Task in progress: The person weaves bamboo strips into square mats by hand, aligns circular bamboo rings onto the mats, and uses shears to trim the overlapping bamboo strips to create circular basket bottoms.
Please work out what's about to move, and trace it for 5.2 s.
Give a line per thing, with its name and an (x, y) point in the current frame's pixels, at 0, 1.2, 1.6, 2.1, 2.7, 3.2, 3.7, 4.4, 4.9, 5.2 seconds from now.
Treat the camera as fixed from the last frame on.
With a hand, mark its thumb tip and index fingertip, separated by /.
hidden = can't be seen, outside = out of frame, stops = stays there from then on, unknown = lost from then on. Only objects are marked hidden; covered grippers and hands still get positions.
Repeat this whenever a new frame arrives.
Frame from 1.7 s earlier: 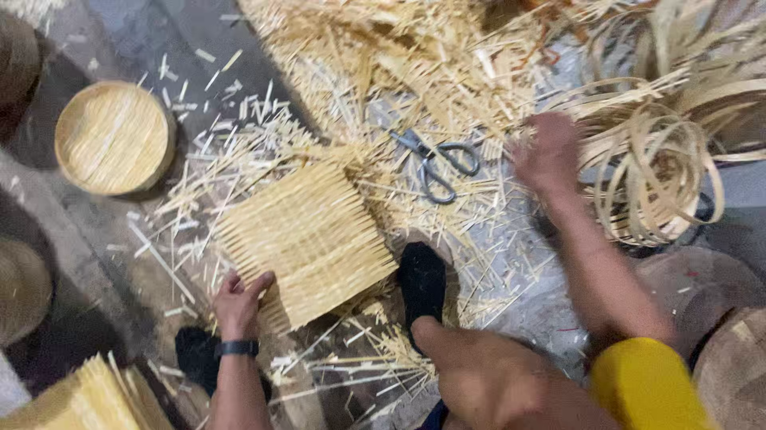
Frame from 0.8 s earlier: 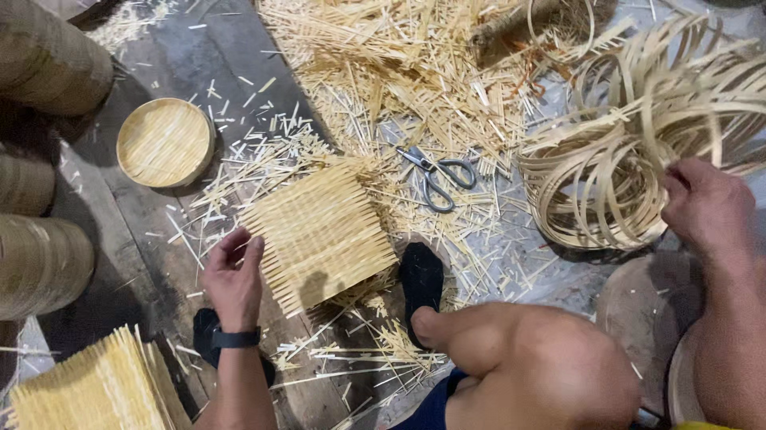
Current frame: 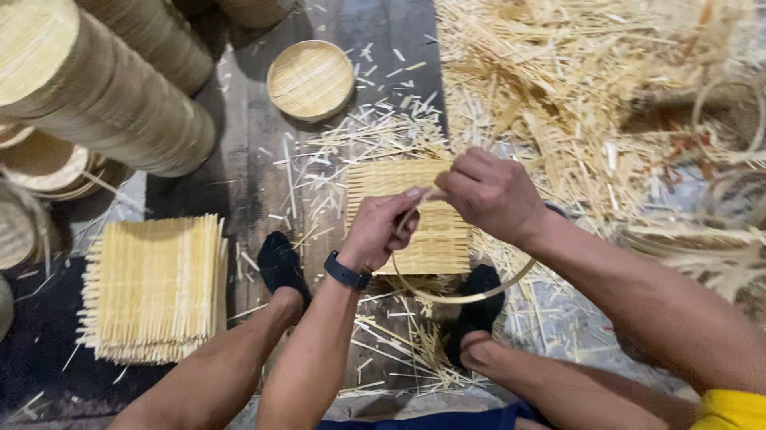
woven bamboo mat: (409, 217) (409, 217) (409, 217) (409, 217) (409, 217) (409, 217) (416, 201) (408, 197) (397, 201) (406, 208)
bamboo strip ring: (464, 245) (417, 214) (401, 210) (407, 217) (403, 218) (408, 225) (418, 208) (408, 198) (397, 201) (405, 211)
left hand: (412, 188)/(429, 198) (347, 165)/(359, 181) (330, 165)/(344, 178) (358, 218)/(352, 212) (358, 220)/(352, 220) (362, 224)/(356, 224) (412, 166)/(411, 160) (410, 148)/(406, 154) (411, 175)/(392, 148) (391, 239)/(402, 230)
right hand: (433, 198)/(441, 184) (476, 162)/(457, 180) (462, 173)/(448, 181) (452, 206)/(455, 200) (449, 208)/(455, 204) (453, 216)/(459, 212) (384, 261)/(389, 219) (420, 147)/(428, 174) (536, 170)/(544, 183) (536, 237)/(547, 239)

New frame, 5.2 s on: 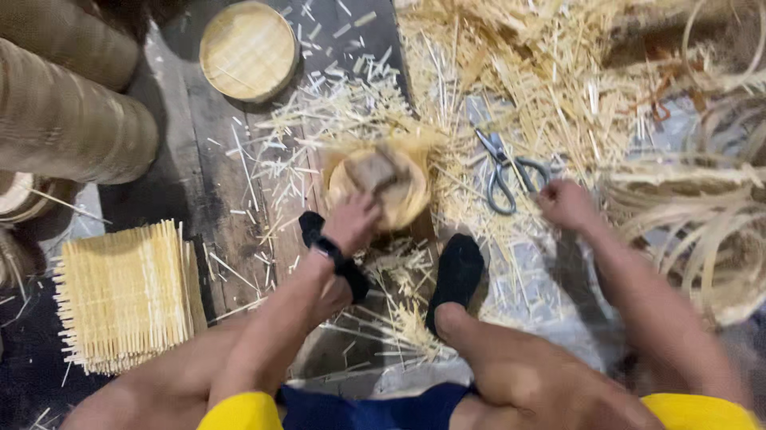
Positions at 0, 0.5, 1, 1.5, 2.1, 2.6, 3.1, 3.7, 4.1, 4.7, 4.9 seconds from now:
large metal shears: (506, 168) (511, 172) (476, 186) (458, 172) (461, 165) (459, 167) (448, 163) (460, 163) (461, 166) (450, 162) (452, 165)
woven bamboo mat: (381, 185) (381, 178) (393, 184) (402, 190) stops
bamboo strip ring: (381, 189) (380, 183) (392, 188) (401, 194) stops
round wooden mold with block base: (378, 179) (380, 179) (395, 188) (403, 194) (406, 197) (403, 193) stops
left hand: (371, 219)/(380, 209) (408, 175)/(370, 152) (414, 210)/(397, 161) (421, 211)/(389, 162) (412, 220)/(410, 161) (426, 193)/(379, 158) (417, 205)/(403, 154) (429, 210)/(378, 162) (420, 216)/(391, 161) (413, 231)/(405, 157) (415, 210)/(391, 157)
right hand: (529, 197)/(543, 197) (510, 206)/(526, 190) (475, 201)/(495, 188) (468, 189)/(489, 178) (472, 175)/(492, 172) (469, 176)/(492, 169) (466, 170)/(489, 169) (471, 176)/(492, 172) (470, 170)/(488, 169) stops

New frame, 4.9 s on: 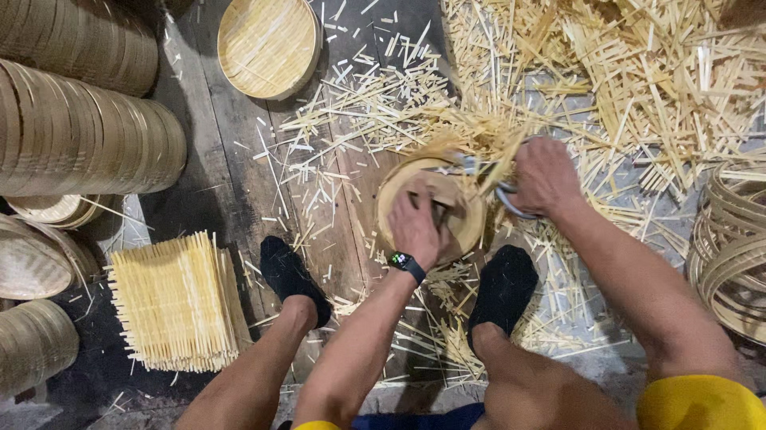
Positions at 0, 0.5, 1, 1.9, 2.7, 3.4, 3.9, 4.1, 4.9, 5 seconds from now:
large metal shears: (493, 173) (481, 170) (501, 174) (583, 139) (570, 185) (501, 185) (533, 160) (591, 165) stops
woven bamboo mat: (431, 211) (433, 217) (427, 222) (425, 225) (425, 229) (428, 231) (429, 231) (437, 232) (440, 235) (443, 235)
bamboo strip ring: (431, 211) (433, 217) (427, 222) (425, 225) (425, 229) (428, 231) (429, 231) (437, 232) (440, 235) (443, 235)
round wooden mold with block base: (433, 208) (436, 215) (431, 223) (426, 229) (429, 228) (430, 232) (432, 236) (436, 238) (439, 238) (443, 239)
left hand: (449, 228)/(418, 171) (425, 236)/(449, 190) (435, 253)/(445, 196) (392, 173)/(389, 187) (451, 244)/(414, 182) (446, 259)/(423, 194) (444, 254)/(431, 200) (415, 168)/(407, 192) (393, 209)/(391, 212) (396, 228)/(393, 228)
right hand: (511, 183)/(539, 173) (519, 178)/(533, 171) (537, 180)/(542, 177) (550, 176)/(589, 153) (564, 225)/(567, 198) (504, 206)/(539, 184) (546, 185)/(569, 189) (563, 198)/(584, 176) (481, 240)/(497, 237) (484, 235)/(498, 235)

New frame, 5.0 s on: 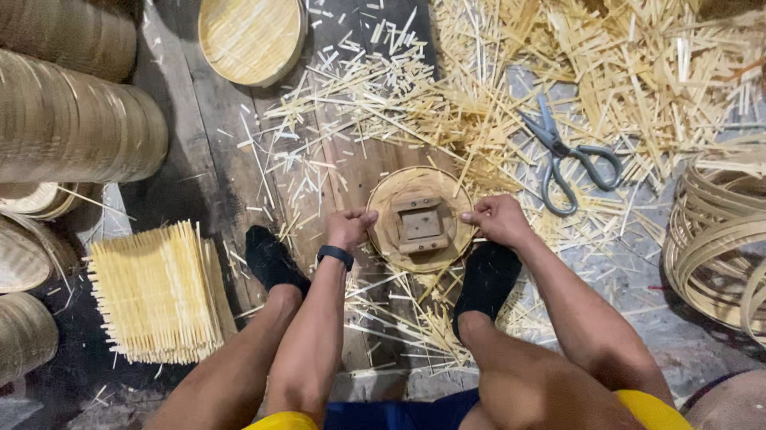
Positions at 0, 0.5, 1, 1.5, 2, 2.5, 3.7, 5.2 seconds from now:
woven bamboo mat: (420, 220) (419, 201) (406, 193) (430, 212) (420, 196) (383, 204) (244, 20) (257, 36)
bamboo strip ring: (420, 220) (419, 201) (406, 193) (430, 212) (420, 196) (383, 204) (244, 20) (257, 36)
round wooden mold with block base: (420, 223) (419, 201) (414, 192) (443, 229) (430, 211) (532, 205) (595, 226) (405, 209)
woven bamboo mat: (150, 290) (150, 290) (150, 290) (150, 290) (150, 290) (150, 290) (150, 290) (157, 318)
left hand: (373, 214)/(370, 214) (393, 240)/(394, 241) (373, 228)/(352, 211) (406, 238)/(390, 209) (403, 205)/(404, 190) (332, 166)/(337, 195) (278, 82)/(286, 63) (232, 294)/(207, 307)
right hand: (459, 218)/(473, 217) (462, 221)/(464, 230) (595, 125)/(584, 128) (447, 223)/(446, 208) (434, 214)/(421, 205) (583, 204)/(544, 176) (627, 214)/(618, 201) (443, 238)/(439, 241)

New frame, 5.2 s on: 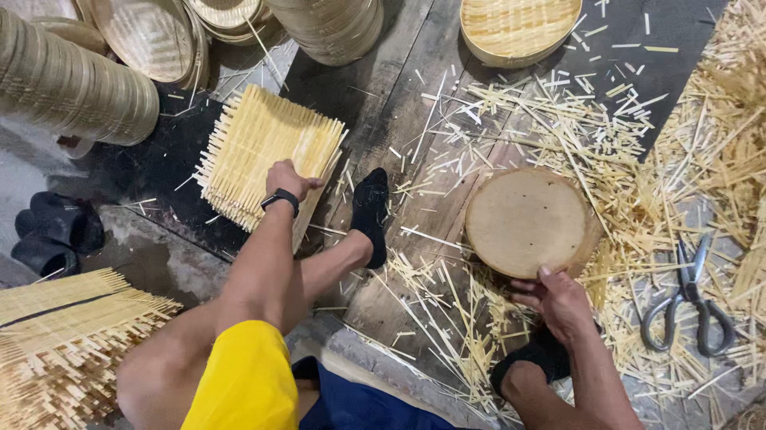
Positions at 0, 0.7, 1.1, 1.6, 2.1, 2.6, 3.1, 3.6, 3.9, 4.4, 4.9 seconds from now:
woven bamboo mat: (270, 153) (541, 210) (530, 207) (521, 206) (542, 213) stops
bamboo strip ring: hidden hidden hidden hidden outside outside outside (673, 195) (641, 136) (534, 245) (597, 357)
left hand: (321, 182)/(292, 176) (504, 260)/(518, 248) (469, 194)/(465, 182) (459, 186)/(440, 168) (459, 159)/(441, 140) (476, 163)/(465, 145) (631, 239)/(633, 220) (538, 169)/(539, 196) (503, 140)/(513, 162) (498, 130)/(476, 116) (579, 183)/(553, 244)
right hand: (546, 269)/(531, 269) (574, 242)/(580, 235) (564, 240)/(574, 236) (727, 301)/(762, 296) outside outside outside outside (679, 254)/outside (581, 268)/(582, 250) (573, 251)/(579, 245)

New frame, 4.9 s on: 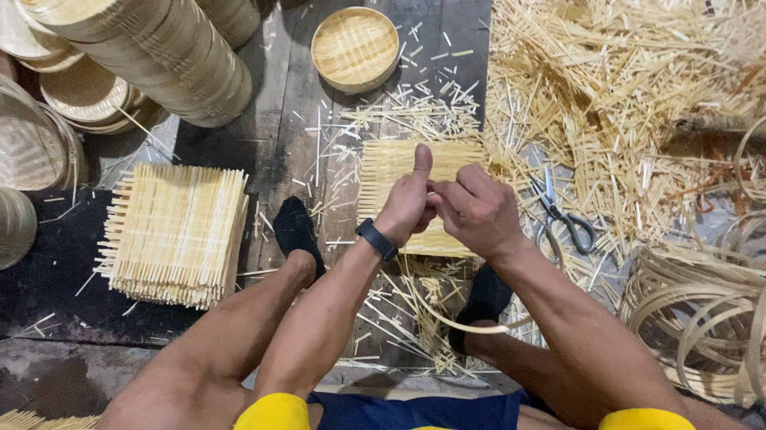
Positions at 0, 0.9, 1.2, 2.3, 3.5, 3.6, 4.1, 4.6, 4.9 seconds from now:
woven bamboo mat: (421, 197) (421, 197) (421, 197) (421, 197) (421, 197) (422, 182) (434, 186) (430, 187) (424, 196)
bamboo strip ring: (479, 269) (439, 229) (439, 233) (420, 196) (413, 199) (421, 195) (430, 199) (429, 193) (423, 201)
left hand: (419, 147)/(422, 200) (403, 157)/(399, 176) (413, 165)/(404, 184) (370, 194)/(366, 188) (366, 193)/(361, 185) (390, 169)/(386, 159) (425, 153)/(425, 151) (429, 149)/(428, 150) (424, 154)/(415, 166)
right hand: (433, 197)/(434, 190) (491, 166)/(486, 193) (479, 172)/(490, 198) (468, 188)/(471, 185) (446, 196)/(459, 186) (401, 231)/(416, 187) (398, 246)/(405, 210) (437, 151)/(450, 155) (441, 151)/(445, 180)

